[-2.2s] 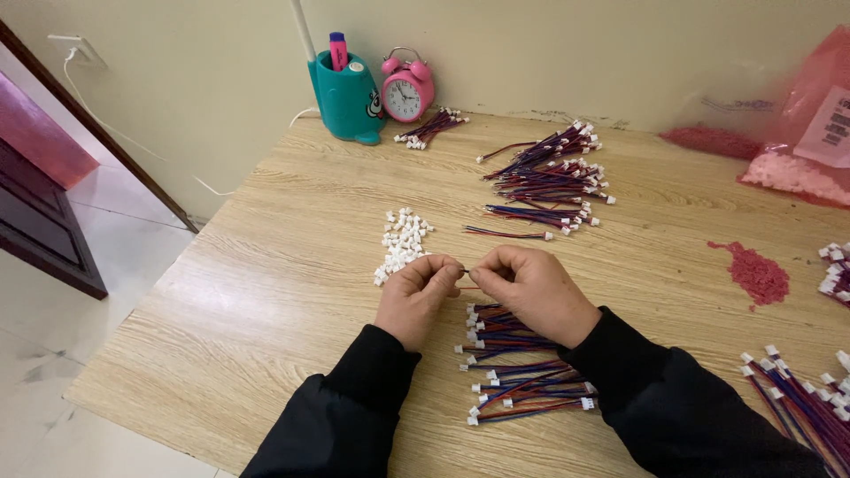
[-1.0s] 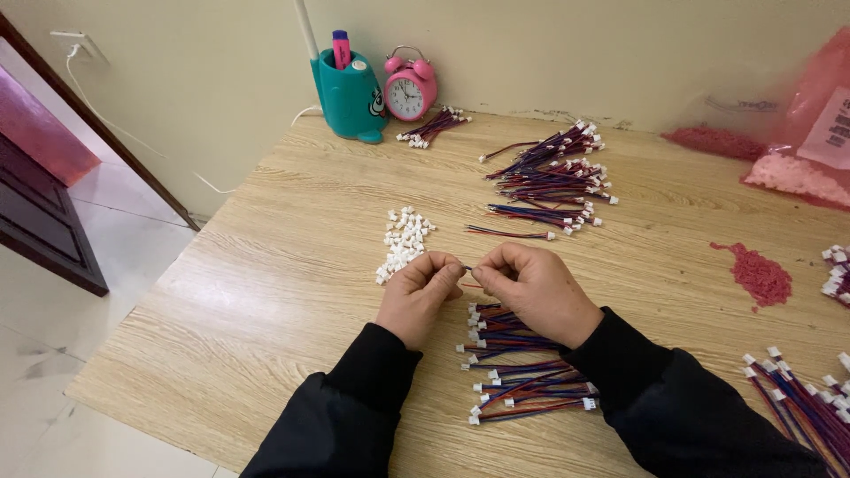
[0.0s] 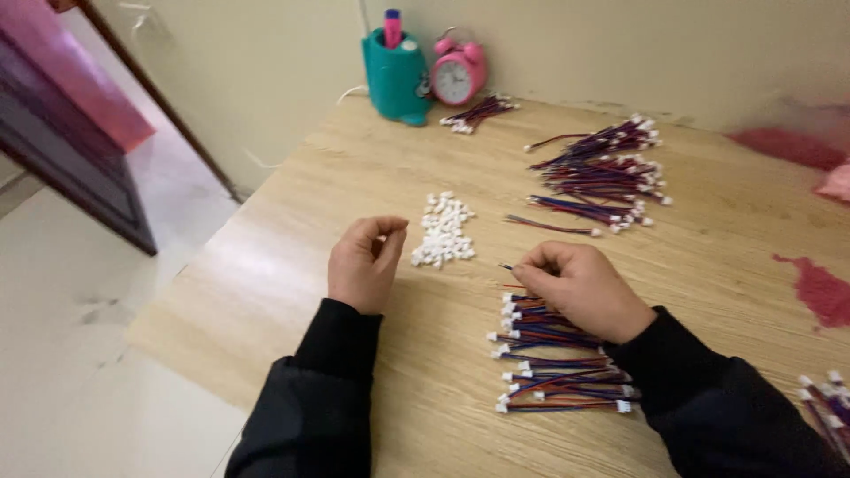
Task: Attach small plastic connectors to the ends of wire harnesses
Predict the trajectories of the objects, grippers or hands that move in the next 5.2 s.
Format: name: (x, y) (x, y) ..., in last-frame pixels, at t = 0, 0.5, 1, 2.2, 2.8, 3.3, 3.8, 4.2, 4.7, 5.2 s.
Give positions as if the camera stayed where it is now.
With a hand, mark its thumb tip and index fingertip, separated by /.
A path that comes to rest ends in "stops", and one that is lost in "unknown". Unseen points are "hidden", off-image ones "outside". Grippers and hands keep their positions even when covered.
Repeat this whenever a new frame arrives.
small white plastic connector: hidden (435, 265) hidden (501, 265) (497, 262) (500, 264) stops
left hand: (401, 231)/(402, 225) (439, 274)/(433, 262) (438, 271)/(432, 269) (493, 249)/(500, 252) (490, 252)/(501, 258) (493, 254)/(503, 259) (496, 256)/(501, 261) stops

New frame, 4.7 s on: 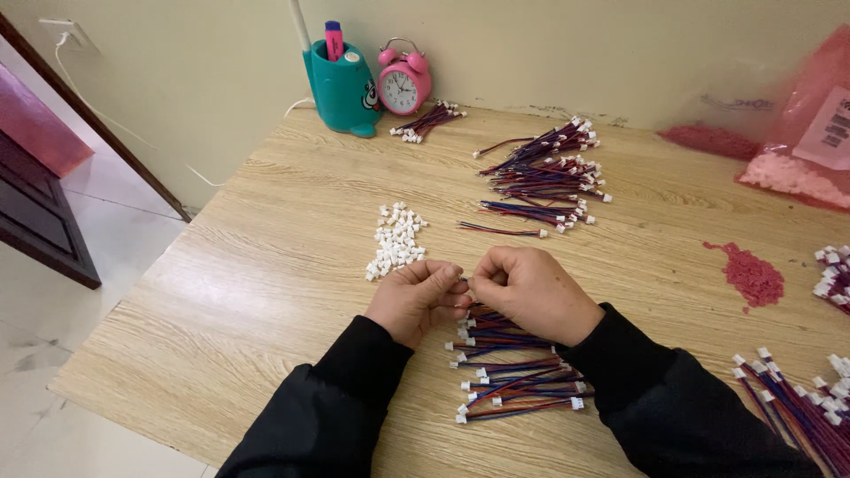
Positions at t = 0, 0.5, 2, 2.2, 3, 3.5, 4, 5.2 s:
red and blue wire harness: (467, 280) (468, 279) (460, 274) (462, 274) (462, 275) (464, 277) (509, 307) (509, 307)
red and blue wire harness: (501, 231) (501, 231) (501, 231) (501, 231) (501, 231) (501, 231) (504, 232) (482, 255)
left hand: (455, 268)/(460, 274) (455, 269)/(458, 274) (444, 258)/(448, 263) (443, 259)/(443, 254) (445, 261)/(447, 256) (451, 266)/(451, 259) (493, 304)/(495, 283) (466, 274)/(457, 237)
right hand: (470, 283)/(477, 287) (469, 279)/(475, 284) (461, 275)/(458, 276) (463, 279)/(465, 282) (469, 279)/(478, 284) (466, 279)/(471, 284) (547, 238)/(544, 228) (511, 246)/(497, 238)

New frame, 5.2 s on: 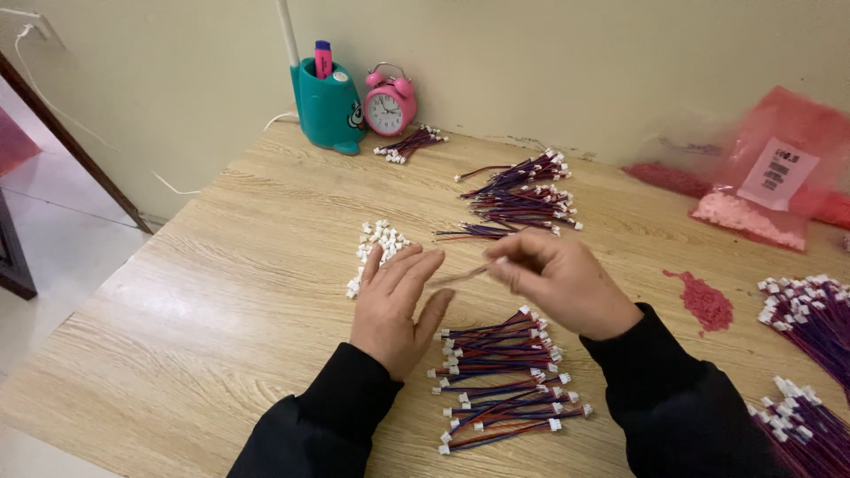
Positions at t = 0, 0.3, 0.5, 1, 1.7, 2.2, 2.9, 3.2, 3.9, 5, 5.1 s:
red and blue wire harness: (465, 275) (460, 292) (461, 292) (471, 277) (459, 287) (453, 284) (449, 287) stops
left hand: (451, 292)/(444, 256) (464, 304)/(468, 290) (459, 299)/(466, 294) (428, 291)/(434, 290) (445, 291)/(448, 286) (441, 284)/(442, 282) (437, 285)/(437, 281) (441, 284)/(443, 281) (437, 285)/(441, 285) stops
right hand: (494, 266)/(481, 259) (466, 299)/(457, 287) (468, 297)/(460, 285) (501, 267)/(504, 230) (467, 290)/(466, 294) (459, 284)/(459, 296) (457, 288)/(447, 285) (460, 290)/(456, 293) stops

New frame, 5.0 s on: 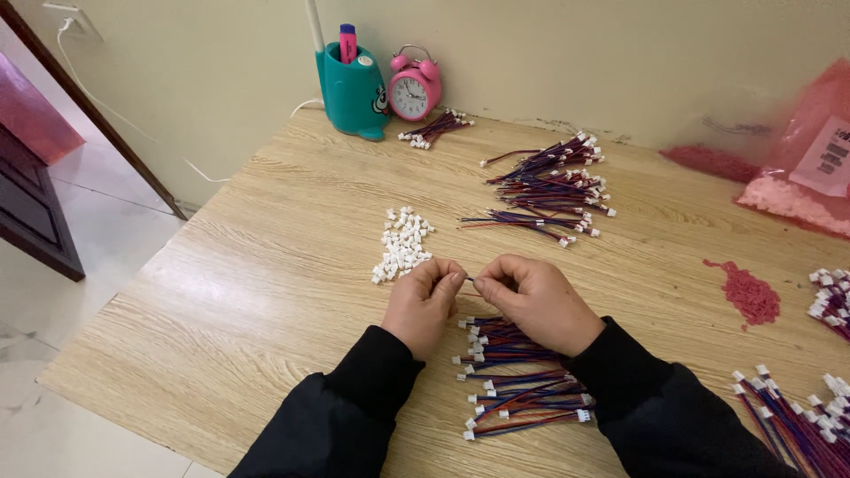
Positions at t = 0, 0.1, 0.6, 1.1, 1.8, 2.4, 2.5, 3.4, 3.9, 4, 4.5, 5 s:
left hand: (461, 273)/(466, 278) (462, 273)/(466, 278) (460, 271)/(463, 276) (462, 274)/(464, 277) (378, 279)/(372, 275) (448, 302)/(449, 293) (452, 323)/(452, 309) (462, 281)/(458, 270) (460, 286)/(460, 275) (461, 287)/(461, 275) (465, 289)/(464, 274) (466, 297)/(464, 280)
right hand: (479, 281)/(479, 285) (481, 280)/(479, 284) (481, 279)/(481, 285) (482, 284)/(480, 287) (486, 287)/(484, 292) (486, 283)/(484, 288) (486, 284)/(484, 288) (492, 290)/(489, 294) (487, 288)/(491, 293) (486, 289)/(490, 296) (487, 294)/(493, 300) (486, 298)/(495, 300)

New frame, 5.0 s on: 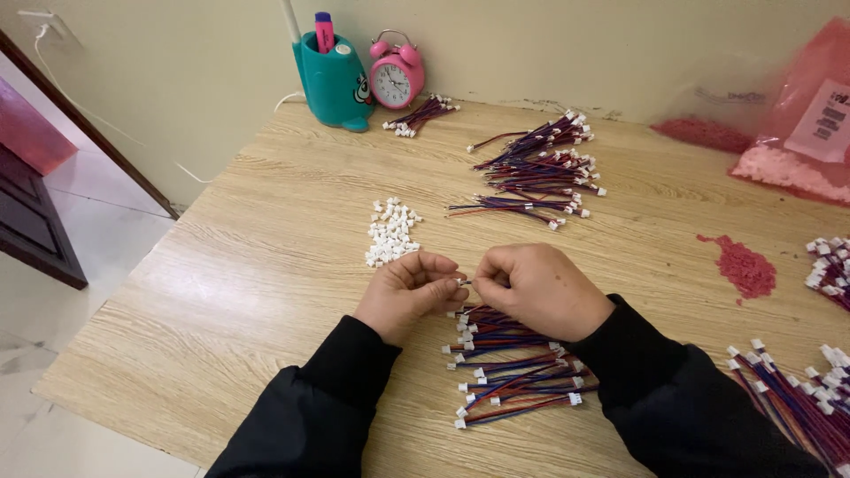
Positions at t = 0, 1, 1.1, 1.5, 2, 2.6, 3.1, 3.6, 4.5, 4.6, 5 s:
red and blue wire harness: (471, 281) (465, 279) (468, 276) (466, 275) (464, 274) (463, 273) (473, 270) (501, 302) stops
red and blue wire harness: hidden hidden hidden hidden hidden hidden hidden (496, 207) (489, 195) (490, 186) (466, 250)
left hand: (455, 286)/(453, 269) (446, 275)/(450, 264) (447, 276)/(453, 268) (446, 274)/(452, 268) (445, 274)/(451, 266) (445, 273)/(451, 265) (449, 276)/(455, 268) (467, 289)/(472, 285) (465, 291)/(473, 287) (460, 285)/(470, 280) (460, 267)/(446, 236)
right hand: (473, 287)/(483, 288) (458, 286)/(462, 289) (461, 281)/(463, 285) (464, 277)/(478, 282) (467, 276)/(481, 282) (465, 274)/(478, 282) (474, 266)/(477, 261) (540, 210)/(535, 209) (512, 200)/(511, 201) (518, 194)/(517, 192) (485, 251)/(475, 244)

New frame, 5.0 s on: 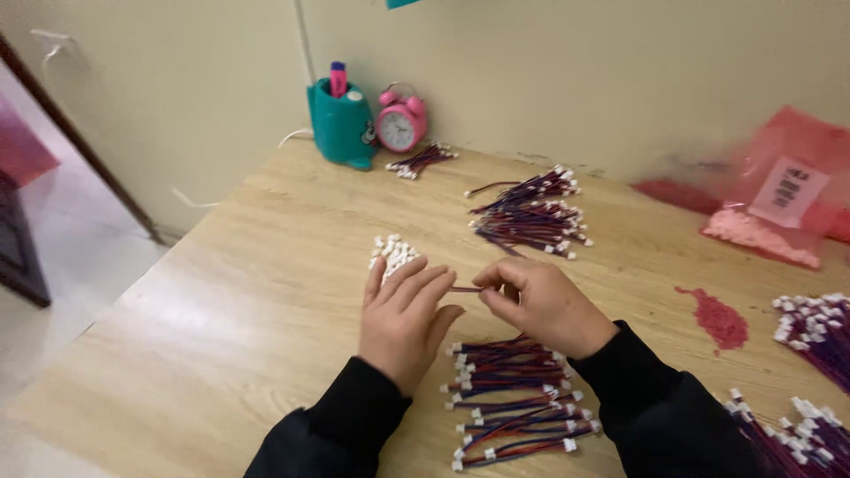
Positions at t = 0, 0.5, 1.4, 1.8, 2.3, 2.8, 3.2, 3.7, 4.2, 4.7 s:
red and blue wire harness: (467, 289) (470, 293) (462, 300) (460, 297) (458, 309) stops
small white plastic connector: hidden hidden hidden hidden hidden (418, 309) (427, 305) (440, 300) (450, 307) (450, 311)
left hand: (463, 306)/(453, 275) (441, 303)/(443, 302) (445, 301)/(448, 297) (442, 299)/(445, 302) (445, 304)/(450, 308) (419, 317)/(417, 302) (421, 317)/(419, 308) (436, 301)/(441, 288) (448, 307)/(450, 307) (448, 309)/(449, 311)
right hand: (486, 292)/(475, 285) (506, 300)/(489, 275) (473, 299)/(471, 307) (474, 294)/(470, 306) (462, 305)/(463, 306) (469, 310)/(471, 316) stops

